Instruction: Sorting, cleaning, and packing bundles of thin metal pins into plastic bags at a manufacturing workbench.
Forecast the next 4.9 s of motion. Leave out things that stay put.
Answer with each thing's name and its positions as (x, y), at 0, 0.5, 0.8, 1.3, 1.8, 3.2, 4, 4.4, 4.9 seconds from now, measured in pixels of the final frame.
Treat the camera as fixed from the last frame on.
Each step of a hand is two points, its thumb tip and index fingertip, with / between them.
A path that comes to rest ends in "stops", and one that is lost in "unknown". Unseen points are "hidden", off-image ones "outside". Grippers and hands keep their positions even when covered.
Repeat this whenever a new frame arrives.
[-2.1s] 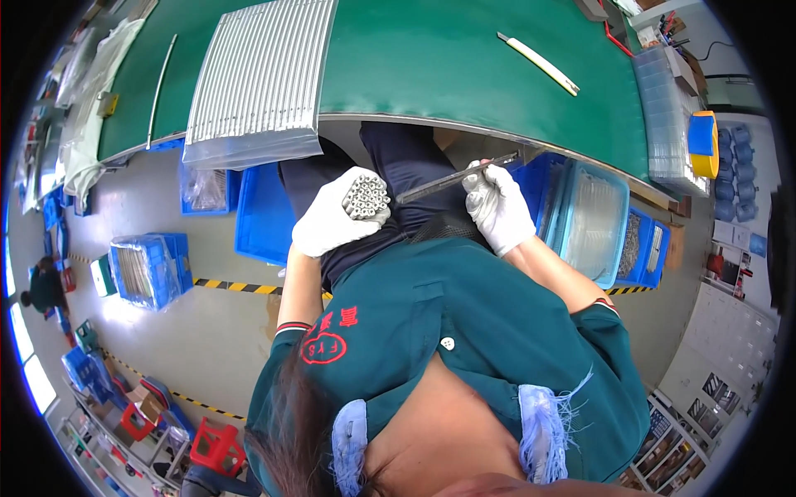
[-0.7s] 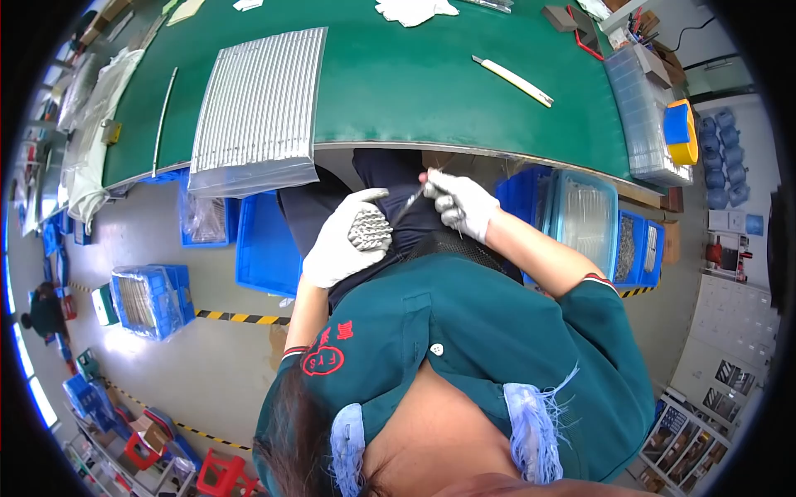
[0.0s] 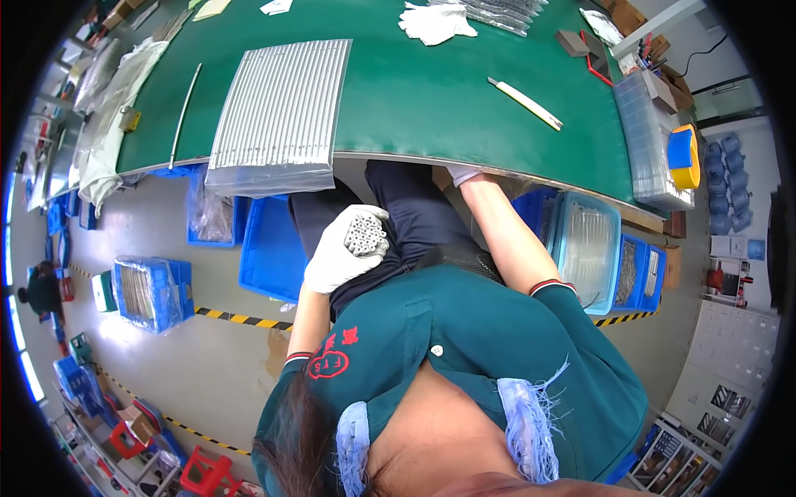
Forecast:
bundle of metal pins: (364, 235) (364, 234) (365, 235) (367, 231) (368, 229) (375, 239) stops
thin metal wire rod: hidden hidden hidden hidden hidden hidden (447, 182) (444, 206) (464, 203)
right hand: (455, 133)/(451, 133) (456, 129)/(450, 130) (454, 130)/(448, 131) (456, 129)/(450, 131) (467, 133)/(459, 135) (479, 194)/(462, 167) (403, 226)/(398, 207) (400, 234)/(397, 228) (405, 233)/(406, 227)

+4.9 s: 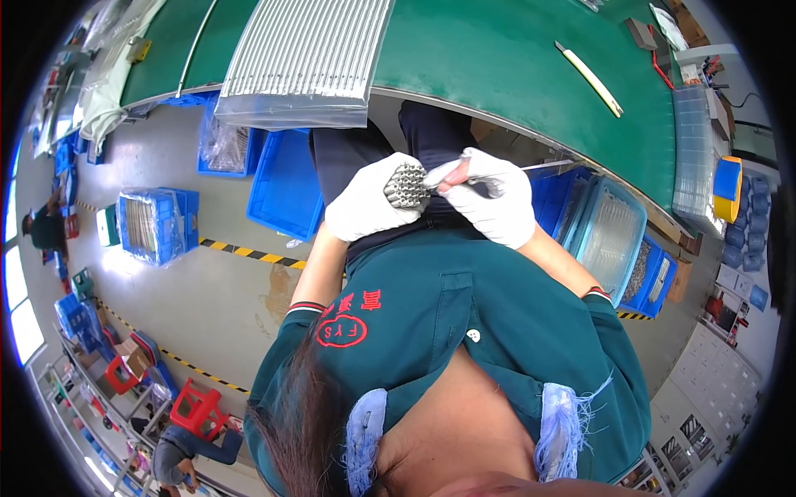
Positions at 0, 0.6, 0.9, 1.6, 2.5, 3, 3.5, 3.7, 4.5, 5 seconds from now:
bundle of metal pins: (407, 186) (404, 190) (402, 194) (396, 213) (402, 225) (399, 232) (402, 232) (403, 227) (369, 151) (387, 160)
thin metal wire rod: (512, 171) (496, 163) (476, 183) (515, 146) (508, 63) stops
left hand: (420, 211)/(419, 177) (419, 215)/(417, 179) (419, 213)/(417, 181) (416, 228)/(410, 202) (417, 239)/(418, 211) (416, 239)/(414, 216) (418, 240)/(415, 214) (417, 236)/(415, 208) (391, 172)/(391, 146) (405, 179)/(405, 153)
right hand: (440, 190)/(443, 184) (437, 190)/(435, 184) (427, 203)/(425, 192) (472, 167)/(465, 156) (537, 78)/(544, 72) (565, 80)/(569, 68) (577, 94)/(584, 84) (509, 169)/(505, 137) (526, 299)/(520, 307) (564, 290)/(564, 292)

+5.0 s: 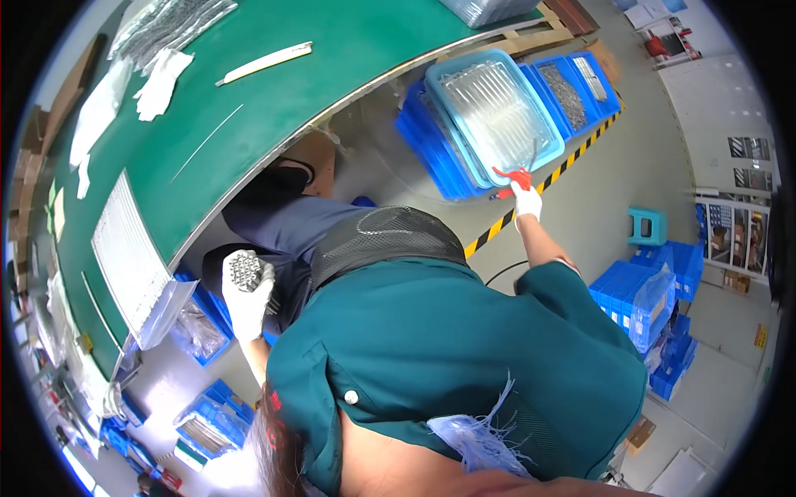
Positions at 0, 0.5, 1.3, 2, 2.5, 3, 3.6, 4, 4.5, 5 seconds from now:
bundle of metal pins: (246, 271) (277, 261) (275, 266) (269, 268) (259, 265) (243, 272) (262, 277) (264, 272) (263, 280) (270, 280)
red air blow gun: (517, 180) (419, 154) (283, 223) (276, 246) (309, 205) (517, 156) (522, 178) (515, 182) (501, 192) (470, 212)
left hand: (270, 268)/(252, 254) (298, 273)/(277, 234) (297, 271)/(272, 239) (292, 274)/(269, 245) (284, 269)/(261, 247) (268, 271)/(245, 250) (286, 282)/(265, 255) (286, 277)/(262, 252) (285, 276)/(260, 261) (292, 280)/(265, 262)
right hand: (514, 180)/(518, 181) (455, 158)/(444, 148) (346, 237)/(348, 208) (335, 240)/(336, 214) (361, 213)/(361, 190) (503, 158)/(505, 152) (520, 191)/(530, 189) (360, 186)/(364, 190) (224, 140)/(219, 127) (218, 129)/(221, 123)

